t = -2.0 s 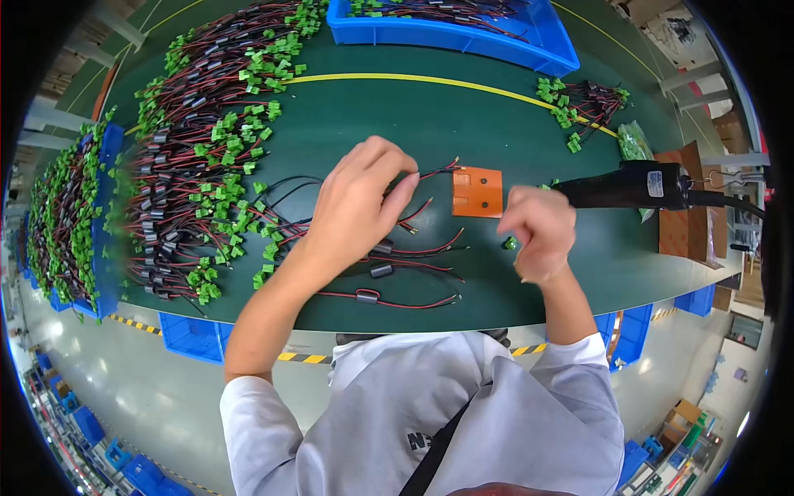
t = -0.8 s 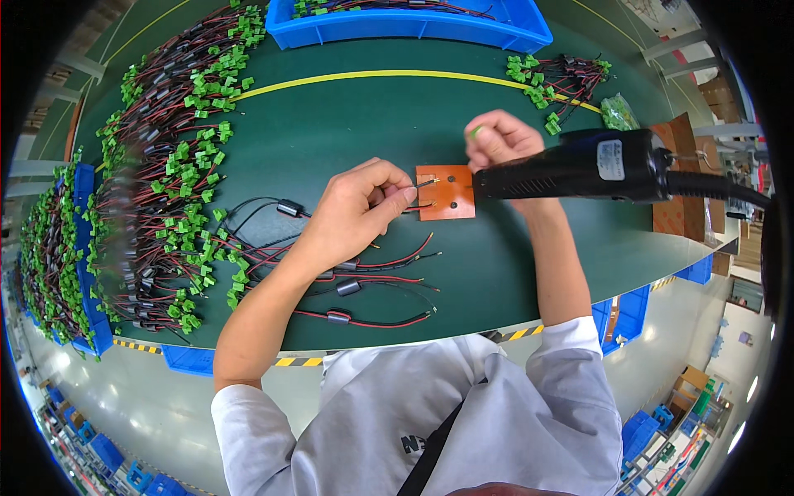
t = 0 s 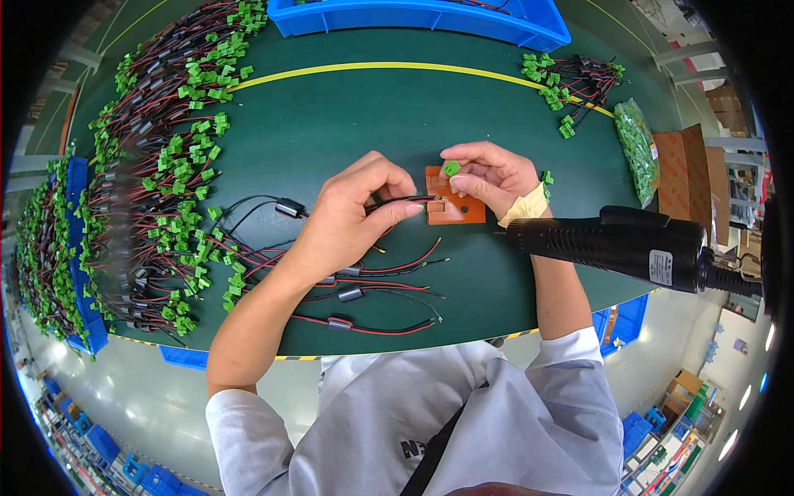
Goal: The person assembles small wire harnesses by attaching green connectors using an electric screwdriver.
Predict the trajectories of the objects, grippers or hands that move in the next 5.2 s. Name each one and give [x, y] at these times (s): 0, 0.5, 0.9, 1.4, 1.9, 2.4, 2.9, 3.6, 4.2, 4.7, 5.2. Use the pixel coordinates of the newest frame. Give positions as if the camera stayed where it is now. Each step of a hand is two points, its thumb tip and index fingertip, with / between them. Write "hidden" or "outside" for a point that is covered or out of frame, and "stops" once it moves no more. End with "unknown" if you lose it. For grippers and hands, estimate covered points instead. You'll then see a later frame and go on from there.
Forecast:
black electric screwdriver: [614, 246] [614, 246] [614, 246] [614, 246] [614, 246] [614, 246] [614, 246] [591, 208] [559, 208] [554, 211] [562, 200]
small green connector: [452, 167] [450, 156] [445, 158] [443, 179] [442, 185] [436, 195] [435, 206] [442, 204] stops
left hand: [413, 208]/[410, 193] [414, 214]/[403, 211] [421, 207]/[406, 221] [412, 201]/[410, 205] [410, 203]/[403, 210] [409, 206]/[398, 208] [414, 211]/[407, 206] stops
right hand: [454, 181]/[441, 153] [450, 171]/[444, 144] [448, 169]/[440, 143] [446, 188]/[441, 170] [448, 188]/[441, 173] [445, 195]/[439, 182] [448, 216]/[443, 200] [588, 209]/[595, 130] [534, 186]/[553, 155] [524, 192]/[538, 170] [534, 181]/[544, 149]

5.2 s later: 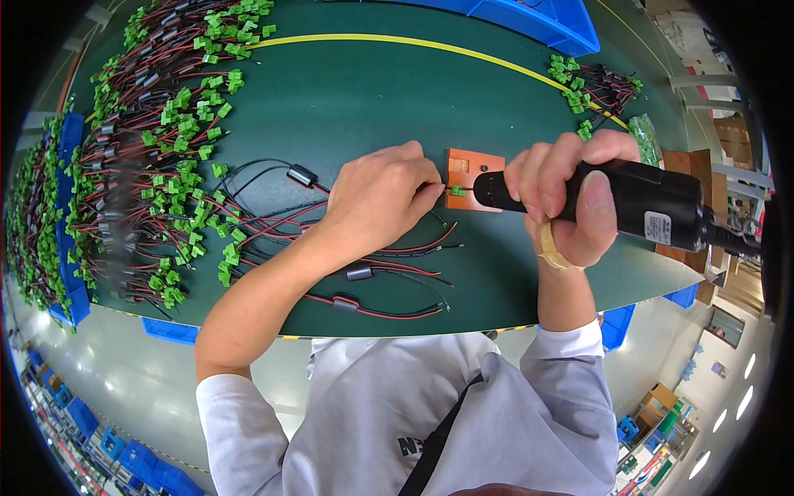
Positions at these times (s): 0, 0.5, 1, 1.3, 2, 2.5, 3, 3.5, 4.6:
black electric screwdriver: [598, 198] [596, 182] [652, 195] [622, 251] stops
red-black wire harness with ferrite: [301, 175] [300, 174] [336, 181] [340, 176] [329, 88] stops
red-black wire harness with ferrite: hidden hidden [396, 230] [396, 230] [396, 230] [337, 185] [321, 194] [321, 195] [329, 194]
small green connector: [457, 191] [452, 191] [453, 190] [459, 186] [437, 100] stops
small green connector: hidden hidden hidden hidden [562, 134] [482, 155] [464, 171] stops
left hand: [432, 187]/[427, 183] [431, 187]/[425, 185] [372, 193]/[382, 171] [359, 190]/[366, 175] [323, 174]/[356, 157] [402, 173]/[405, 158] [402, 187]/[399, 175] [417, 191]/[414, 185] [419, 173]/[415, 175]
right hand: [577, 176]/[589, 148] [544, 156]/[562, 144] [642, 179]/[639, 130] [596, 138]/[595, 118] [549, 137]/[548, 120] [482, 165]/[469, 140] [463, 181]/[457, 161] [462, 182]/[457, 159] [463, 177]/[461, 156]

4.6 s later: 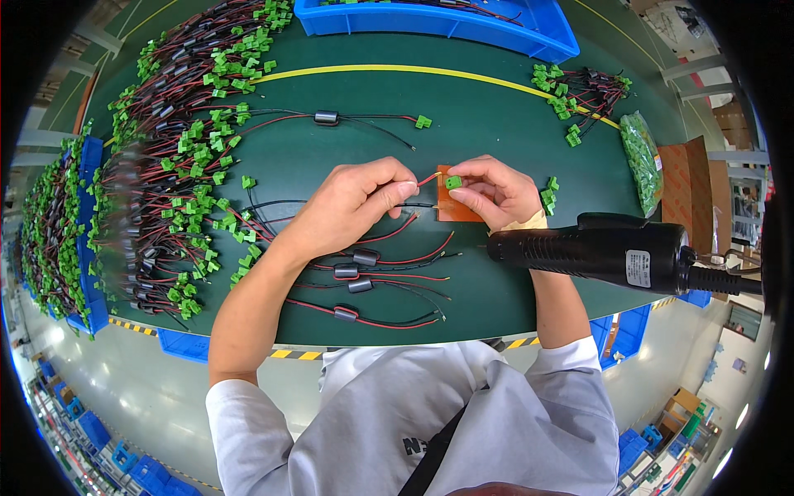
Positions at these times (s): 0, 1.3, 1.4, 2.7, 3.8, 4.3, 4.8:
black electric screwdriver: [595, 249] [595, 249] [595, 249] [595, 249] [595, 249] [595, 249] [572, 206]
small green connector: [453, 182] [446, 194] [446, 194] [447, 202] stops
left hand: [410, 191]/[407, 192] [413, 206]/[405, 210] [413, 205]/[405, 210] [411, 211]/[407, 207] [418, 210]/[413, 204] [420, 205]/[414, 202] [421, 203]/[414, 200]
right hand: [454, 192]/[450, 172] [452, 198]/[449, 182] [452, 198]/[449, 182] [456, 203]/[451, 190] [454, 210]/[454, 197] [630, 249]/[613, 145] [532, 180]/[563, 142]

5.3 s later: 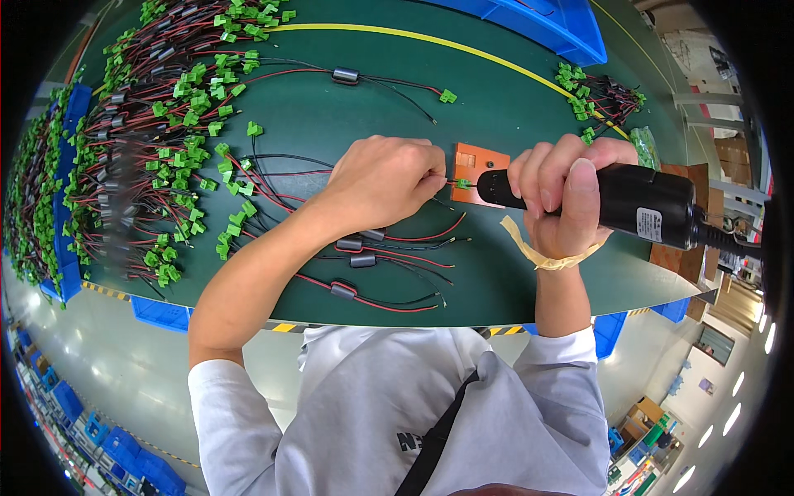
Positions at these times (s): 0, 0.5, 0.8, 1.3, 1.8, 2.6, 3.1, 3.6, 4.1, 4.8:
black electric screwdriver: [595, 198] [592, 194] [590, 196] [600, 197] [599, 177] [617, 254] stops
red-black wire harness with ferrite: [337, 170] [337, 169] [337, 170] [336, 170] [338, 169] [340, 110] stops
small green connector: [462, 184] [462, 183] [463, 183] [462, 184] [462, 184] [448, 103] [443, 88] stops
small green connector: hidden hidden hidden hidden hidden hidden hidden [522, 142] [494, 157] [463, 174]
left hand: [434, 181]/[425, 180] [436, 180]/[428, 176] [435, 180]/[426, 179] [437, 181]/[429, 177] [436, 182]/[431, 175] [335, 125]/[344, 104] [386, 187]/[395, 177] [410, 184]/[428, 166] [421, 183]/[436, 178] [431, 186]/[428, 188]
right hand: [569, 164]/[592, 155] [563, 158]/[584, 154] [561, 162]/[578, 155] [578, 163]/[594, 142] [542, 141]/[557, 138] [627, 163]/[607, 122] [555, 173]/[560, 166] [525, 140]/[519, 123] [490, 165]/[484, 141] [469, 181]/[464, 163]

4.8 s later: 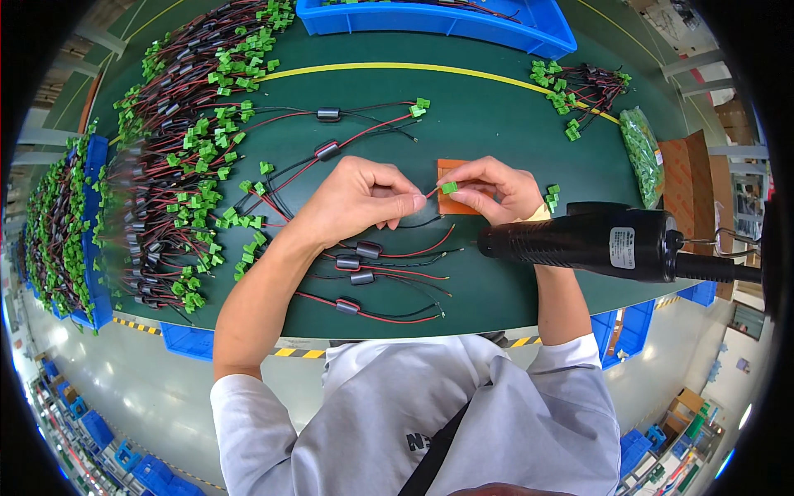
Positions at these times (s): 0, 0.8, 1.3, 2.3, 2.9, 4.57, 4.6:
black electric screwdriver: [586, 239] [586, 239] [586, 239] [586, 239] [586, 239] [541, 174] [541, 175]
red-black wire harness with ferrite: [333, 222] [333, 223] [334, 224] [337, 226] [344, 226] [351, 226] [351, 226]
right hand: [455, 194]/[449, 177] [453, 194]/[447, 178] [453, 194]/[445, 174] [448, 207]/[444, 185] [457, 201]/[456, 188] [507, 148]/[525, 125] [506, 148]/[524, 123]

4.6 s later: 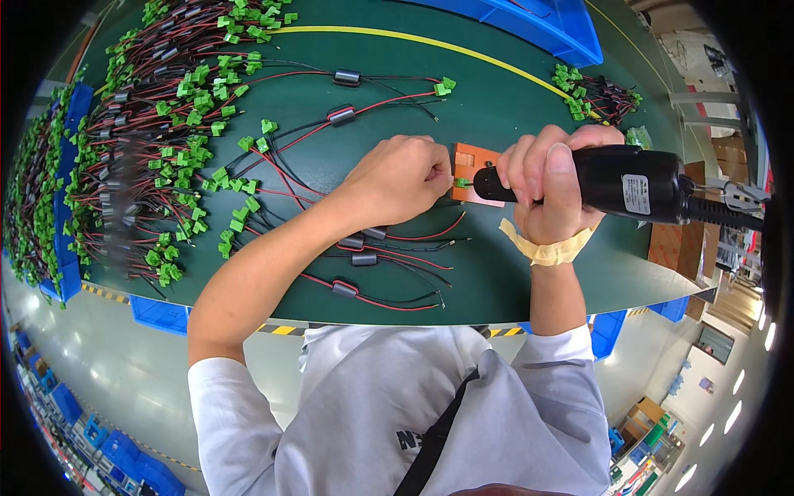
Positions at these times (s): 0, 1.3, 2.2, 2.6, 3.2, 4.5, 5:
black electric screwdriver: [586, 181] [638, 163] [615, 243] stops
red-black wire harness with ferrite: [352, 201] [348, 187] [353, 131] stops
red-black wire harness with ferrite: [373, 232] [373, 232] [372, 220] [354, 192] [353, 187] [352, 191] [351, 194]
small green connector: [460, 182] [454, 189] [452, 107] stops
small green connector: hidden hidden [568, 125] [510, 137] [499, 158] [468, 173] [458, 183]
left hand: [441, 178]/[434, 178] [344, 194]/[360, 174] [409, 216]/[424, 203] [434, 196]/[437, 194] [441, 182]/[429, 191] stops
right hand: [551, 148]/[573, 128] [599, 168]/[634, 127] [567, 131]/[559, 108] [514, 141]/[495, 117] [496, 159]/[485, 151] [472, 178]/[469, 162] [466, 189]/[461, 171]

